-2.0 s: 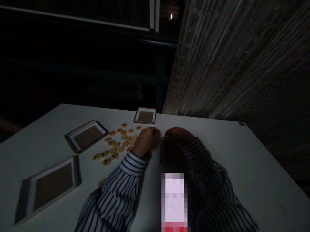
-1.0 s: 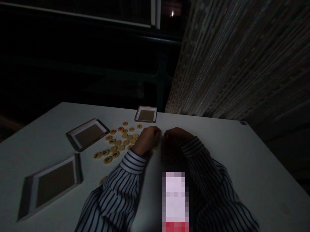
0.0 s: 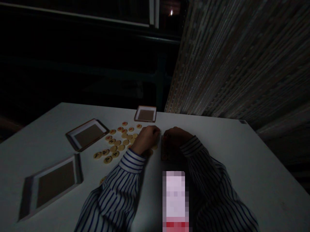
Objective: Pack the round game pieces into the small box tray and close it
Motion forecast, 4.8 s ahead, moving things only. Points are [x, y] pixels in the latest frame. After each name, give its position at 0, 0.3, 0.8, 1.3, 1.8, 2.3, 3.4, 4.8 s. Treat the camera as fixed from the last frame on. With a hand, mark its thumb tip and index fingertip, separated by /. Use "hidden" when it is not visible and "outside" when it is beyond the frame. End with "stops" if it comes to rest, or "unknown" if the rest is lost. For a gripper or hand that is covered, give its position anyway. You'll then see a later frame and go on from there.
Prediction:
left hand: [158, 132]/[161, 132] [159, 132]/[161, 132] [158, 132]/[161, 132] [155, 136]/[158, 136] [157, 163]/[159, 157] [159, 167]/[163, 158] [159, 168]/[163, 160] [130, 130]/[132, 127]
right hand: [166, 138]/[165, 138] [167, 138]/[165, 137] [166, 139]/[165, 136] [174, 135]/[171, 132] [188, 153]/[184, 146] [182, 165]/[177, 153] [187, 159]/[187, 149] [135, 128]/[134, 129]

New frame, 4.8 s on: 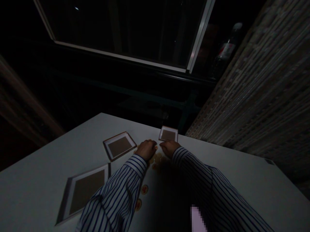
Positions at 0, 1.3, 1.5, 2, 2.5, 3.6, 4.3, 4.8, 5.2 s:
round wooden game piece with red character: hidden [149, 129] [151, 131] [160, 135] hidden [200, 151] [201, 155] [197, 158] hidden
left hand: [157, 148]/[158, 145] [153, 131]/[150, 126] [156, 132]/[153, 127] [167, 138]/[163, 133] [197, 147]/[193, 144] [203, 152]/[201, 149] [205, 155]/[202, 153] [196, 155]/[196, 154] [191, 158]/[191, 157]
right hand: [162, 147]/[160, 147] [177, 148]/[173, 143] [185, 150]/[181, 143] [200, 155]/[194, 147] [211, 155]/[205, 146] [206, 155]/[200, 149] [203, 161]/[200, 154] [200, 162]/[198, 157] [199, 164]/[196, 161]

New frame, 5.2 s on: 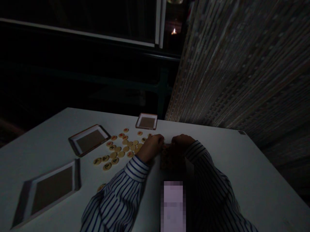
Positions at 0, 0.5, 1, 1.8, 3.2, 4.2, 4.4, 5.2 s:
left hand: [164, 141]/[166, 140] [162, 142]/[164, 141] [162, 143]/[164, 141] [162, 143]/[164, 141] [161, 142]/[164, 139] [140, 131]/[138, 128] [141, 132]/[139, 129] [142, 134]/[139, 133]
right hand: [174, 146]/[173, 143] [171, 147]/[172, 144] [171, 147]/[171, 144] [170, 148]/[169, 146] [172, 147]/[170, 143] [167, 131]/[165, 130] [166, 130]/[164, 129] [167, 133]/[164, 130]

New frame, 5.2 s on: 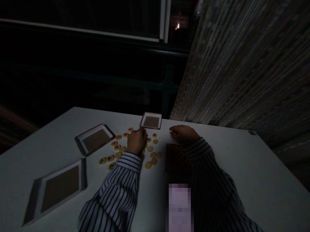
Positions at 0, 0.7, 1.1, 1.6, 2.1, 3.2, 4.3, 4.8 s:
round wooden game piece with red character: hidden hidden [146, 127] [150, 124] [156, 124] [170, 133] stops
left hand: [146, 134]/[144, 133] [146, 132]/[144, 130] [147, 128]/[146, 124] [152, 125]/[150, 119] [158, 127]/[158, 119] [172, 136]/[172, 125] [171, 134]/[172, 133] [170, 133]/[171, 130]
right hand: [172, 133]/[170, 130] [173, 134]/[170, 130] [173, 134]/[171, 130] [174, 133]/[171, 129] [179, 136]/[176, 131] [173, 133]/[171, 135] [174, 136]/[172, 136] [174, 137]/[172, 136]

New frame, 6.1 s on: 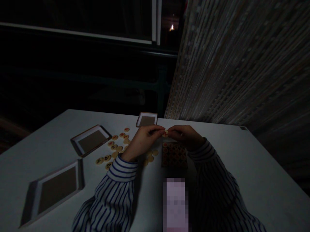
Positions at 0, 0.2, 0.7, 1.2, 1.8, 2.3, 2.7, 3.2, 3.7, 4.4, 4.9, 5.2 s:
round wooden game piece with red character: [166, 133] [165, 132] [166, 132] [165, 131] [166, 132] [165, 133] [166, 133] [166, 133] [175, 139] hidden hidden hidden
left hand: [164, 131]/[167, 130] [164, 130]/[166, 129] [165, 132]/[166, 131] [165, 131]/[166, 129] [167, 134]/[166, 131] [165, 131]/[166, 131] [164, 131]/[166, 131] [166, 131]/[168, 130] [163, 135]/[163, 133] [163, 138]/[163, 138] stops
right hand: [168, 135]/[166, 135] [168, 135]/[166, 135] [169, 135]/[168, 136] [168, 134]/[166, 132] [170, 133]/[166, 131] [167, 136]/[164, 131] [167, 138]/[165, 132] [167, 137]/[165, 131] [175, 142]/[174, 139] [177, 146]/[177, 143] stops

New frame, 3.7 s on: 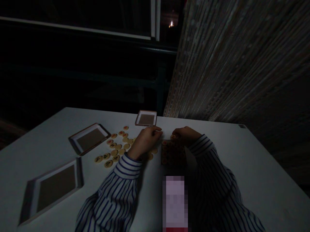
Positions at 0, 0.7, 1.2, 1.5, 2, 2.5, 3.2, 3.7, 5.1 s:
left hand: [162, 132]/[163, 130] [162, 136]/[162, 136] [162, 137]/[162, 137] [162, 137]/[162, 137] [162, 137]/[162, 137] [162, 138]/[162, 137] [162, 137]/[162, 137] [160, 139]/[160, 136] [162, 169]/[164, 160]
right hand: [174, 140]/[173, 137] [177, 144]/[176, 141] [176, 145]/[175, 140] [177, 143]/[175, 140] [177, 144]/[175, 141] [177, 144]/[175, 141] [178, 142]/[175, 139] [185, 142]/[182, 136] [186, 165]/[183, 162]

